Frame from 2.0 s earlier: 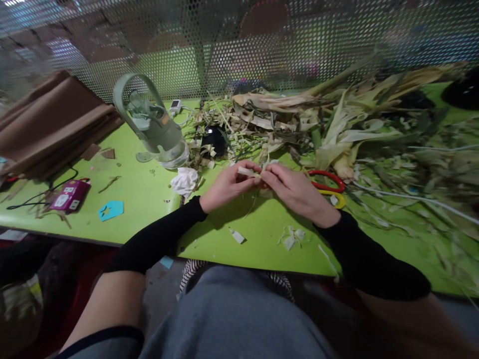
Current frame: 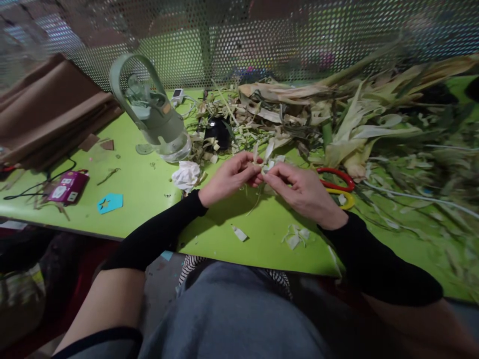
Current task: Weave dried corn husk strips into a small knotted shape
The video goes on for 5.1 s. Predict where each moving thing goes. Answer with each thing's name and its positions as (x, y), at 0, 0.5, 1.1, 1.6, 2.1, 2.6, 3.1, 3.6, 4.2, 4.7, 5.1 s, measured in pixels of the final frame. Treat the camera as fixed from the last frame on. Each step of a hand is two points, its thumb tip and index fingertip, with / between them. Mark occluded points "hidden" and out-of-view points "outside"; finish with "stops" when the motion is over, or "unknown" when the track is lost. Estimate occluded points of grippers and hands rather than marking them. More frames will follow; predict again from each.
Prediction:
woven corn husk strip knot: (263, 168) (266, 175) (272, 187) (280, 201) (262, 167) (259, 169) (257, 163) (254, 163) (256, 171) (265, 175) (271, 180)
left hand: (264, 165)/(259, 164) (280, 184)/(266, 184) (274, 194)/(272, 200) (284, 208)/(277, 213) (262, 166)/(262, 166) (262, 166)/(255, 168) (261, 164)/(255, 162) (258, 163)/(259, 162) (261, 171)/(257, 169) (262, 178)/(255, 169) (268, 185)/(273, 179)
right hand: (261, 172)/(270, 186) (265, 164)/(279, 182) (265, 166)/(276, 177) (262, 167)/(271, 176) (260, 167)/(270, 177) (264, 167)/(278, 181) (249, 174)/(263, 188) (248, 176)/(260, 192) (256, 173)/(262, 184) (270, 160)/(263, 159) (266, 165)/(269, 171)

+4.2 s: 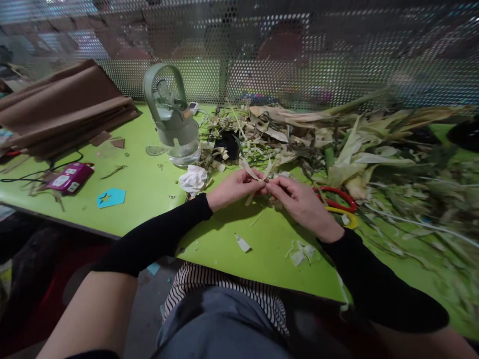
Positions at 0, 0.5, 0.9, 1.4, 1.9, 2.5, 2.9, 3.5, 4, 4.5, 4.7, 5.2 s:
woven corn husk strip knot: (263, 182) (273, 186) (279, 192) (262, 177) (268, 175) (266, 177) stops
left hand: (269, 182)/(264, 180) (269, 189)/(263, 180) (276, 195)/(281, 190) (267, 178)/(259, 176) (269, 179)/(264, 171) (271, 180)/(265, 175) (275, 184)/(267, 179) (267, 184)/(263, 179) (272, 194)/(266, 190) (272, 179)/(266, 188) stops
right hand: (264, 183)/(268, 195) (280, 171)/(271, 172) (276, 176)/(277, 183) (266, 189)/(257, 186) (274, 184)/(266, 186) (272, 184)/(268, 188) (273, 179)/(273, 179) (267, 186)/(259, 186) (267, 183)/(273, 168) (270, 184)/(266, 182) (267, 186)/(265, 185) (270, 182)/(269, 183)

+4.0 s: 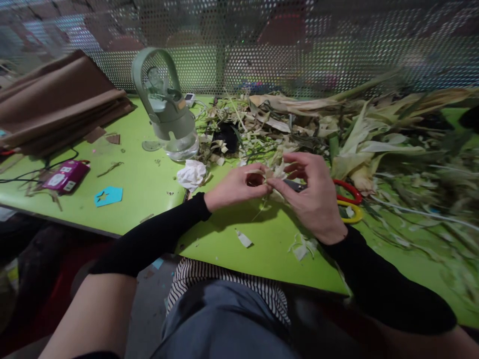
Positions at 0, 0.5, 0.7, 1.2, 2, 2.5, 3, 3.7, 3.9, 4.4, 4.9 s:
woven corn husk strip knot: (269, 176) (268, 175) (269, 171) (269, 174) (270, 189) (274, 193) (279, 194) (270, 182) (268, 183) (265, 187) (266, 188)
left hand: (273, 188)/(267, 184) (273, 172)/(268, 182) (275, 176)/(268, 182) (273, 175)/(267, 181) (273, 191)/(274, 197) (276, 193)/(281, 197) (282, 188)/(279, 200) (270, 179)/(268, 190) (269, 178)/(266, 190) (265, 181)/(263, 191) (266, 185)/(265, 193)
right hand: (268, 176)/(274, 160) (271, 177)/(267, 176) (268, 180)/(266, 178) (271, 175)/(270, 176) (272, 180)/(269, 184) (270, 180)/(269, 181) (275, 176)/(275, 174) (273, 181)/(277, 185) (271, 181)/(272, 183) (267, 190)/(266, 192) (269, 189)/(267, 194)

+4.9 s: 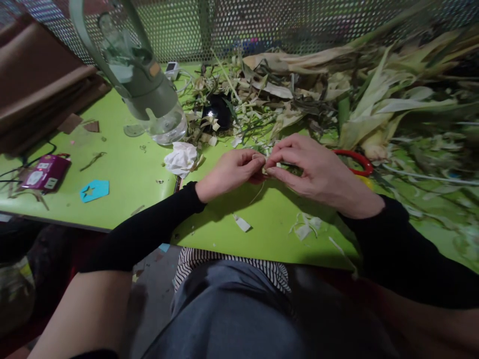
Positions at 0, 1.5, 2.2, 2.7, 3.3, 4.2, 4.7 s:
woven corn husk strip knot: (266, 166) (270, 172) (266, 172) (270, 162) (279, 163) (274, 155) (276, 156)
left hand: (266, 162)/(265, 172) (275, 176)/(275, 177) (268, 179)/(271, 179) (270, 167)/(274, 163) (268, 177)/(272, 165) (266, 136)/(260, 141) (284, 154)/(273, 151)
right hand: (269, 167)/(266, 173) (274, 168)/(274, 174) (273, 168)/(271, 170) (273, 151)/(275, 150) (292, 128)/(296, 139) (290, 132)/(295, 140) (285, 135)/(291, 141)

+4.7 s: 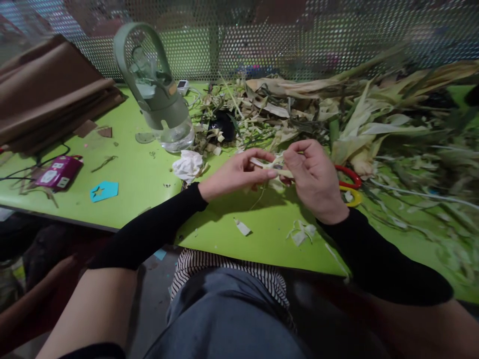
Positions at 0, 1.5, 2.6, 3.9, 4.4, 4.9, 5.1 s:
woven corn husk strip knot: (274, 167) (264, 179) (273, 183) (263, 162) (263, 158) stops
left hand: (281, 166)/(272, 162) (264, 185)/(267, 183) (286, 195)/(268, 199) (263, 160)/(275, 162) (262, 161)/(272, 157) (263, 159)/(268, 156) (263, 160)/(267, 158)
right hand: (282, 149)/(287, 155) (258, 173)/(263, 176) (266, 163)/(270, 167) (291, 140)/(296, 145) (256, 167)/(267, 180) (262, 165)/(271, 183) (260, 172)/(276, 188)

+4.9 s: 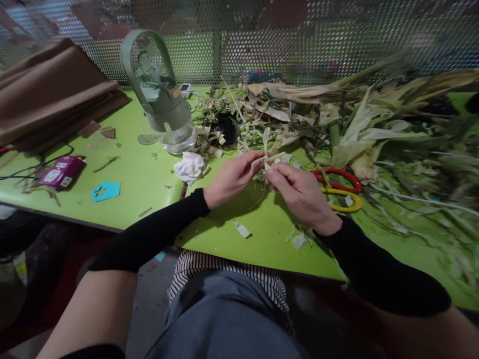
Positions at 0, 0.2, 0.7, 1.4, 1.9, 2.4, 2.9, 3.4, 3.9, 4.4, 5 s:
woven corn husk strip knot: (266, 160) (266, 159) (260, 155) (264, 163) (265, 165) (268, 168) (265, 169) (266, 169) (267, 171) (265, 168) (263, 166)
left hand: (264, 163)/(269, 159) (264, 164)/(267, 161) (260, 158)/(267, 158) (264, 162)/(268, 164) (264, 162)/(258, 163) (264, 164)/(255, 170) (268, 162)/(258, 166) (270, 166)/(253, 179) (262, 163)/(250, 174) (266, 166)/(270, 167) (274, 170)/(266, 170)
right hand: (263, 169)/(271, 186) (261, 175)/(276, 191) (282, 155)/(278, 162) (270, 157)/(272, 167) (258, 169)/(260, 165) (258, 171)/(262, 172) (256, 171)/(263, 172) (258, 171)/(261, 175) (263, 171)/(267, 177) (268, 159)/(277, 160) (261, 165)/(281, 188)

